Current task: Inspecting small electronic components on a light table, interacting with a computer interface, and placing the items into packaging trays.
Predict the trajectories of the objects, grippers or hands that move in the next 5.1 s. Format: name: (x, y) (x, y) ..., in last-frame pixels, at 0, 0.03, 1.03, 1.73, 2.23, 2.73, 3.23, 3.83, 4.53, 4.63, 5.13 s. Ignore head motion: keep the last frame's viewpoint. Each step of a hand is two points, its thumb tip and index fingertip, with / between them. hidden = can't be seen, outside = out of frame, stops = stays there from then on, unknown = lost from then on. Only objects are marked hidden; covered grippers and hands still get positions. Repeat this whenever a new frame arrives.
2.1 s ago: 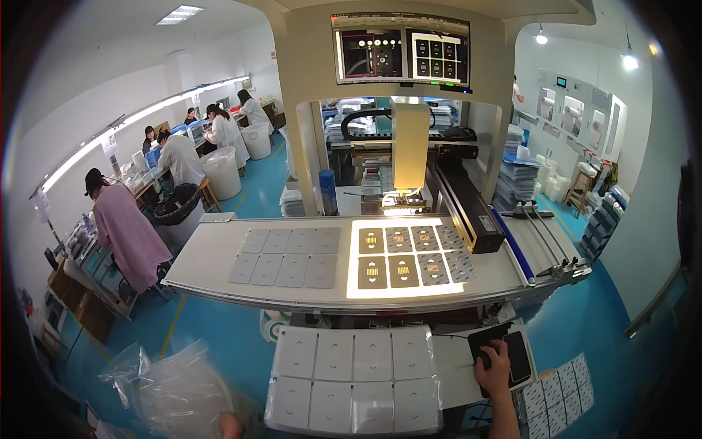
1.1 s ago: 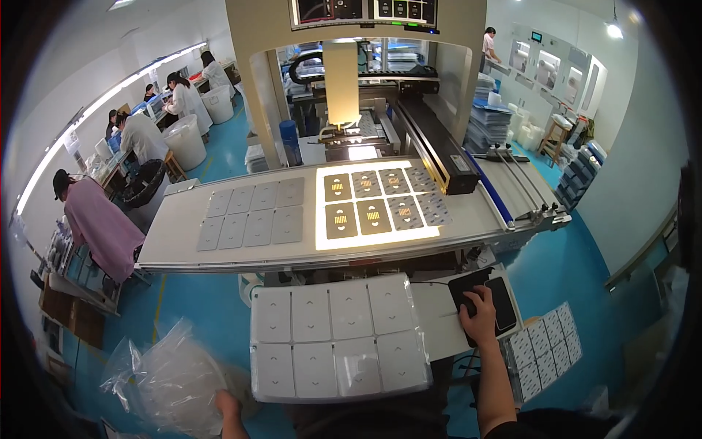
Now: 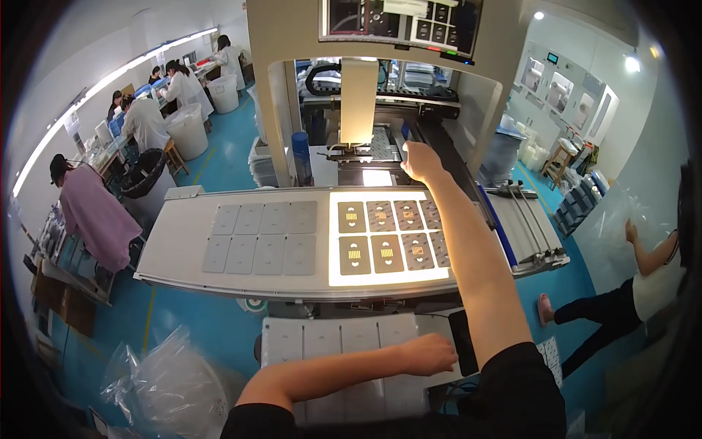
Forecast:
white adhesive sheet with printed backing: hidden hidden hidden (409, 159) (468, 317) (454, 329) (452, 321) (448, 329) (439, 335) stops
left hand: (453, 371)/(445, 361) (454, 372)/(444, 362) (455, 377)/(447, 377) (461, 369)/(457, 360) (457, 308)/(465, 306) (448, 313)/(458, 319) (443, 313)/(450, 318) (446, 325)/(451, 324) (431, 323)/(435, 326) (432, 323)/(435, 327) (428, 330)/(432, 332)
right hand: (404, 164)/(406, 149) (403, 162)/(404, 150) (392, 153)/(394, 152) (426, 155)/(423, 154) (485, 332)/(480, 315) (466, 346)/(460, 332) (474, 333)/(480, 326) (462, 330)/(467, 329) (455, 333)/(457, 335) (453, 334)/(455, 336) (451, 336)/(448, 331)

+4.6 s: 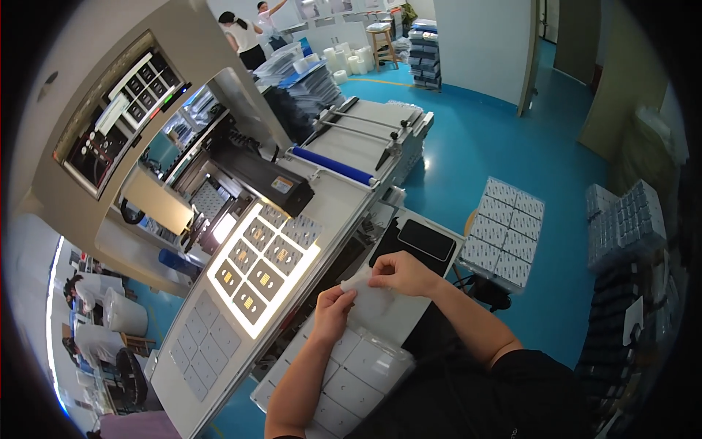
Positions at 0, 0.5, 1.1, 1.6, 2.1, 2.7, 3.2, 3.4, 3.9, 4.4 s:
white adhesive sheet with printed backing: (366, 293) (360, 299) (375, 305) (341, 344) outside hidden hidden hidden hidden hidden
left hand: (351, 291)/(360, 289) (352, 300)/(358, 296) (363, 299)/(371, 295) (326, 343)/(333, 344) outside outside outside unknown
right hand: (372, 285)/(377, 283) (373, 287)/(368, 285) (389, 285)/(379, 282) (369, 327)/(349, 324) (401, 266)/(385, 268) (390, 204)/(372, 219) (389, 196)/(372, 208) (389, 200)/(371, 208) (410, 193)/(399, 198) (398, 240)/(396, 240)

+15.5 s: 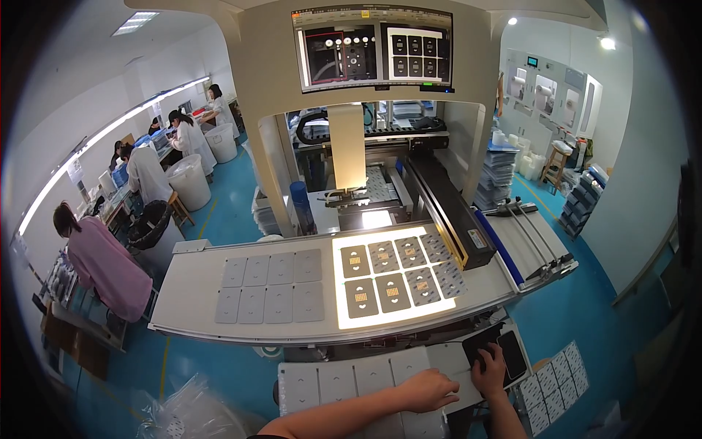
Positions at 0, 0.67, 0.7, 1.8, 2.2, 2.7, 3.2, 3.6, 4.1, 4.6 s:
left hand: (458, 399)/(450, 393) (459, 401)/(452, 395) (458, 401)/(452, 395) (463, 395)/(452, 381) (385, 357)/(351, 360) (384, 356)/(351, 361) (382, 355)/(349, 363) (368, 346)/(352, 359) stops

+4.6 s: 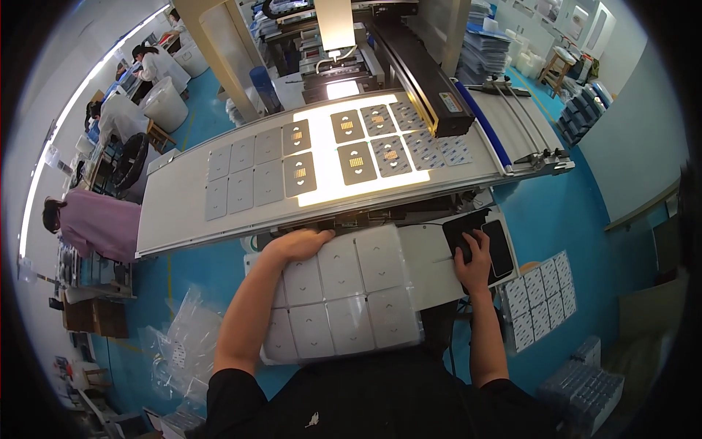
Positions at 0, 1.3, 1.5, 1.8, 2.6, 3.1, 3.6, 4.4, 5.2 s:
left hand: (335, 232)/(326, 244) (337, 223)/(328, 210) (340, 220)/(331, 210) (339, 225)/(326, 208) (338, 228)/(329, 216) unknown
right hand: (463, 250)/(469, 235) (404, 214)/(412, 191) (404, 214)/(413, 190) (405, 217)/(414, 194) (400, 212)/(411, 189) (405, 211)/(413, 189) (409, 212)/(409, 200) (405, 211)/(412, 191) (400, 213)/(412, 188)

